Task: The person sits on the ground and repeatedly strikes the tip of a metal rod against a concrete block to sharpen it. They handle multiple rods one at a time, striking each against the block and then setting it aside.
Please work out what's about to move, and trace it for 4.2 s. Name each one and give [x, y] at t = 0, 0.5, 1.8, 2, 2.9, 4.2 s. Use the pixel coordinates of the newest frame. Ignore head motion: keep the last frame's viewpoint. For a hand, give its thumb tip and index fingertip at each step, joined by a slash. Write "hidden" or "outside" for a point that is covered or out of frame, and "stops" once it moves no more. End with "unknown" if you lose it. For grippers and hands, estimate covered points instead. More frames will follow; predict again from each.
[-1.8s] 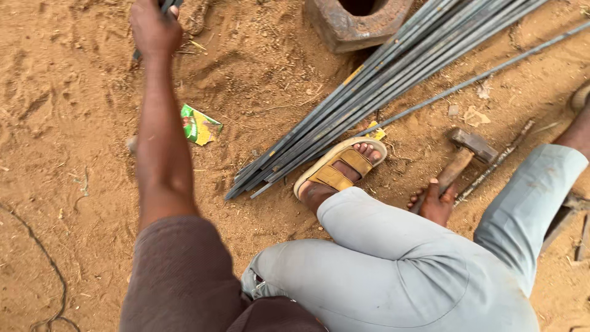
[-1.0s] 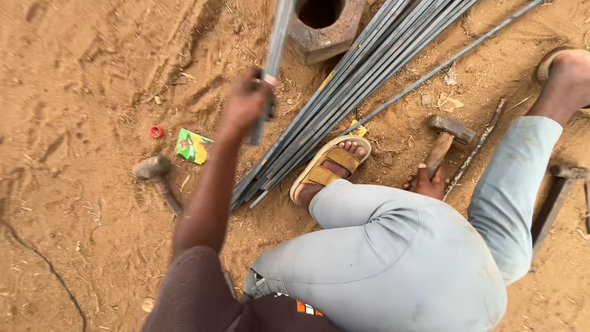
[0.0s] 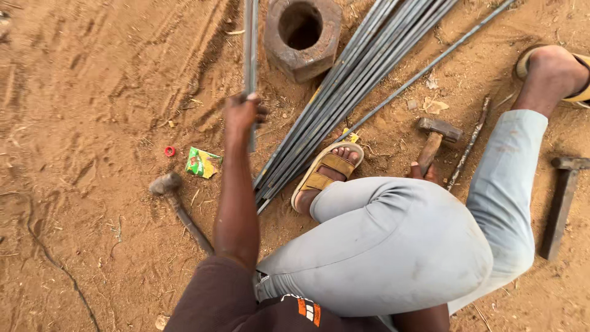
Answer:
grey square metal rod: [254, 53] [262, 49] outside outside [300, 33] [291, 123]
grey square metal rod: [248, 53] [216, 98] stops
hammer with light wooden handle: [429, 152] [430, 151] [430, 148] [430, 147] [430, 147] [355, 42]
left hand: [254, 101]/[250, 98] [271, 92]/[269, 87] outside outside [298, 91]/[303, 93] [268, 240]/[268, 254]
right hand: [575, 37]/outside [577, 38]/outside [579, 37]/outside [580, 37]/outside [581, 38]/outside [345, 25]/[347, 24]

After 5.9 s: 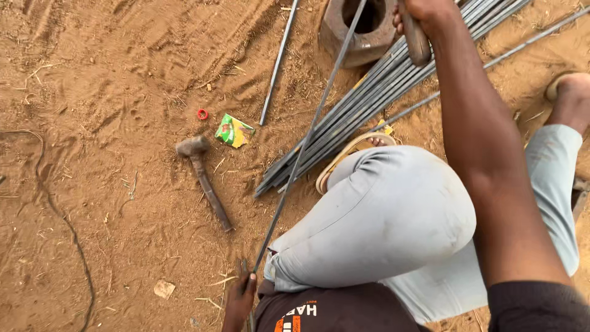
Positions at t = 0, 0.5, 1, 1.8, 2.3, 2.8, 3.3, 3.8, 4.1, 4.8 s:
grey square metal rod: [316, 115] [311, 122] [306, 125] [311, 77] outside outside outside [338, 60] [344, 58] outside
hammer with light wooden handle: [412, 23] [416, 39] [414, 42] [450, 143] [447, 142] [446, 152] [448, 150] [444, 151] [445, 149] [449, 140]
left hand: [255, 274]/[255, 281] [249, 272]/[248, 275] [240, 269]/[243, 287] [266, 202]/[262, 215] outside outside outside [333, 70]/[336, 51] [333, 89]/[347, 84] outside
right hand: outside [403, 7]/[406, 9] [403, 9]/[405, 10] outside/[574, 81] [447, 150]/[437, 148] [437, 157]/[439, 152] [448, 155]/[452, 143] outside outside outside

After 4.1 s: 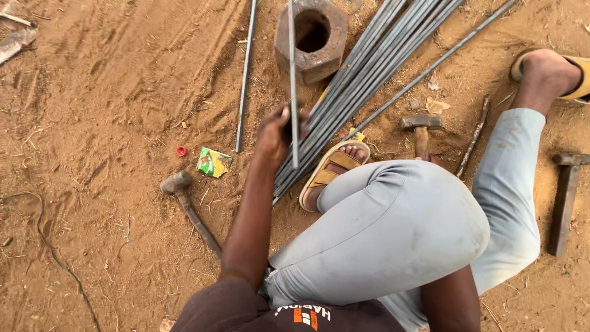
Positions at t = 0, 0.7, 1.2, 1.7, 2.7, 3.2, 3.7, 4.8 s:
grey square metal rod: [293, 78] [306, 6] [307, 3] [318, 8] [289, 121] [298, 137] [298, 142] [294, 133]
hammer with light wooden handle: [421, 145] [422, 135] [421, 134] [421, 134] [385, 89] [336, 45] [346, 57] [368, 39]
left hand: [289, 108]/[302, 102] [281, 6]/[315, 4] [278, 4]/outside outside/[329, 4] [263, 251]/[264, 260] [268, 284]/[271, 290] [267, 311]/[267, 298] [262, 307]/[263, 297]
right hand: [548, 51]/[582, 35] [548, 44]/[588, 28] [548, 44]/outside [551, 44]/outside [414, 103]/[444, 61] [335, 55]/[345, 23] [336, 25]/[339, 34] [345, 12]/[352, 16]

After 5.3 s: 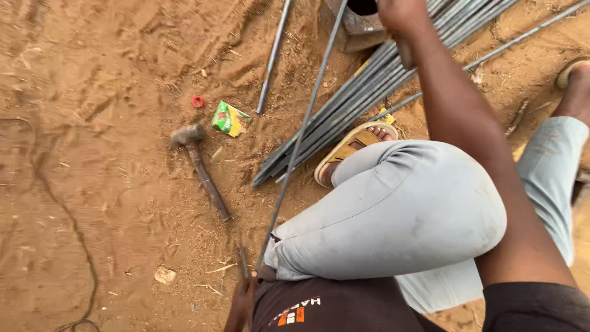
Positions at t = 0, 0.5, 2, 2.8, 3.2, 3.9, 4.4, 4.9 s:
grey square metal rod: [307, 115] [300, 117] outside [390, 21] [326, 43] [310, 109] [310, 110] [319, 75]
hammer with light wooden handle: [402, 37] [414, 28] [452, 123] [448, 126] [440, 115] [407, 5] [395, 5] [434, 74]
left hand: [258, 271]/[260, 273] [247, 265]/[254, 274] outside [388, 27]/[397, 43] [297, 141]/[291, 140] [256, 253]/[260, 261] [253, 263]/[260, 275] [280, 180]/[282, 185]
right hand: outside/[388, 5] outside/[403, 5] outside outside outside [397, 8]/outside outside [434, 83]/[436, 80]

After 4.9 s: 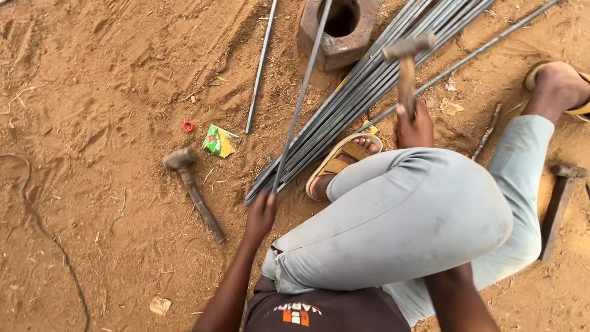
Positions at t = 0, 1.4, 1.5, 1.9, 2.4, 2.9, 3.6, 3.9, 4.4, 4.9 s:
grey square metal rod: [302, 94] [405, 11] [406, 9] [397, 8] [324, 56] [306, 127] [306, 132] [311, 126] [303, 130] [300, 133]
hammer with light wooden handle: [407, 85] [426, 134] [426, 134] [427, 135] [420, 123] [425, 41] [376, 42] [377, 39] [396, 37] [408, 49]
left hand: [273, 197]/[275, 202] outside outside outside [310, 128]/[314, 137] [272, 248]/[273, 257] [267, 265]/[267, 271] [270, 257]/[273, 262] [250, 262]/[249, 267] [242, 273]/[239, 269]
right hand: [407, 93]/[409, 90] [581, 53]/[586, 59] [581, 52]/[586, 58] [582, 52]/[587, 57] [582, 50]/[589, 53] [413, 59]/[436, 33] [374, 22]/[373, 20] [364, 24]/[370, 24] [390, 19]/[390, 28] [404, 15]/[398, 25]

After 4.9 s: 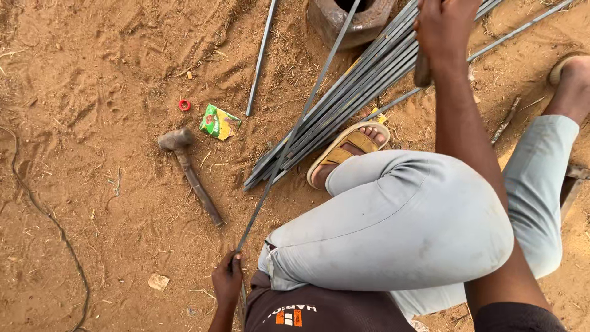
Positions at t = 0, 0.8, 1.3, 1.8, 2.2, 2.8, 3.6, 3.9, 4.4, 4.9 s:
grey square metal rod: [302, 115] [302, 113] [303, 114] [312, 82] [379, 38] outside outside [359, 20] [344, 34] [348, 32]
hammer with light wooden handle: [429, 32] [425, 21] [407, 24] [430, 66] [439, 129] [439, 124] [440, 125] [437, 124] [432, 42] [405, 18]
left hand: [238, 255]/[235, 251] [234, 249]/[229, 243] [236, 245]/[233, 236] [265, 188]/[261, 182] [368, 67]/[384, 72] outside outside [344, 66]/[347, 67] [328, 86]/[328, 86] [333, 83]/[333, 77]
right hand: outside/[422, 2] outside/[419, 4] [396, 22]/[412, 4] [424, 85]/[444, 63] outside outside outside outside [421, 74]/[451, 47] [394, 31]/[419, 0]

